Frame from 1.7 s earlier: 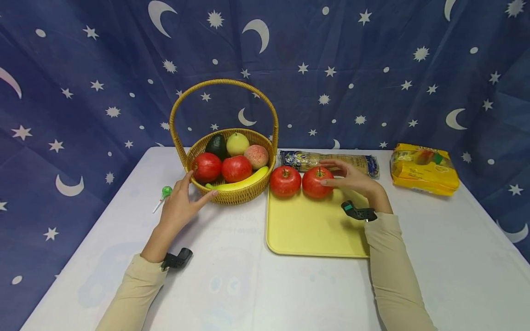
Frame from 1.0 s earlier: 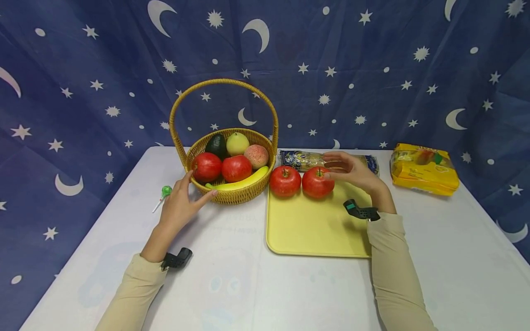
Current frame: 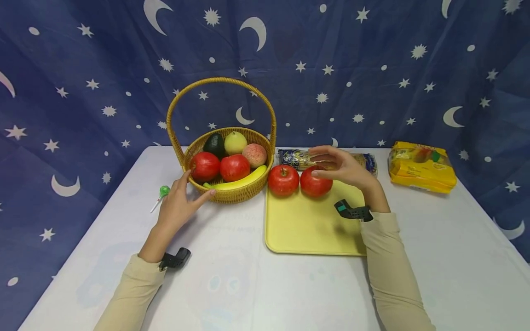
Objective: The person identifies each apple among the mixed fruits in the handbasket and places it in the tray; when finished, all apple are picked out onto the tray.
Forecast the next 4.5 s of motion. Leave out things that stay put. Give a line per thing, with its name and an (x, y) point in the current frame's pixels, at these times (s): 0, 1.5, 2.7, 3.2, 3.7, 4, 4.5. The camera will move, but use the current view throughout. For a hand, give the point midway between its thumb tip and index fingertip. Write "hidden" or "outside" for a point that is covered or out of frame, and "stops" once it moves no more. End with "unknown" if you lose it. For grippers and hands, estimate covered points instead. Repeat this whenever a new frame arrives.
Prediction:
right hand: (311, 163) (275, 169) (242, 174) (234, 168) (232, 166) stops

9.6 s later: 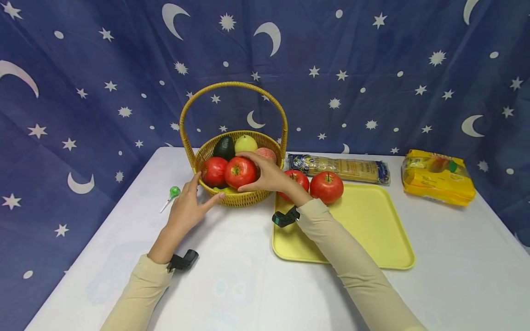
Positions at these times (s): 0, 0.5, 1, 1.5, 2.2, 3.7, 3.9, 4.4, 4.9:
red apple: (241, 173) (241, 172) (244, 170) (248, 168) (254, 169) (266, 183) (269, 188) (276, 197) (281, 202)
right hand: (237, 172) (237, 171) (241, 170) (248, 167) (257, 167) (265, 183) (268, 189) (275, 198) (280, 202)

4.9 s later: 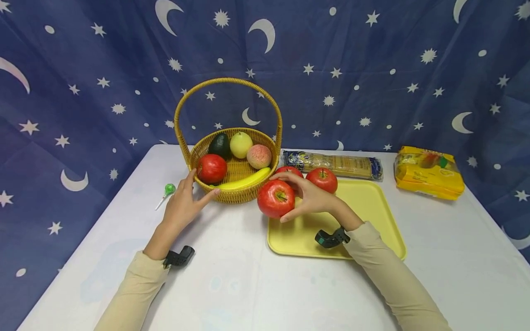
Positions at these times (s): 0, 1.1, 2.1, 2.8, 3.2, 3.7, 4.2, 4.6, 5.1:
red apple: (276, 199) (284, 215) (290, 218) (290, 211) (290, 211) (284, 215) stops
right hand: (275, 199) (283, 214) (287, 213) (287, 206) (288, 206) (289, 203) (292, 199) (293, 196) (278, 198)

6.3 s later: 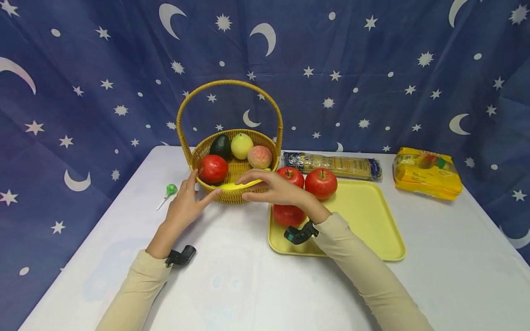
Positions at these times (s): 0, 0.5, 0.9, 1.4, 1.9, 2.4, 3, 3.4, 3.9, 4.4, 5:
right hand: (240, 192) (229, 183) (223, 178) (218, 175) (216, 168) (214, 159) (214, 168) stops

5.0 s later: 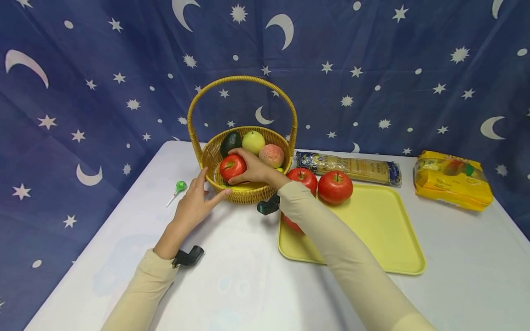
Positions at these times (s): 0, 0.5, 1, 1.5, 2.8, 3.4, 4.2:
red apple: (233, 168) (235, 167) (237, 165) (239, 166) (254, 163) (260, 167) (271, 172)
right hand: (227, 167) (229, 166) (230, 163) (234, 165) (249, 161) (256, 165) (268, 169)

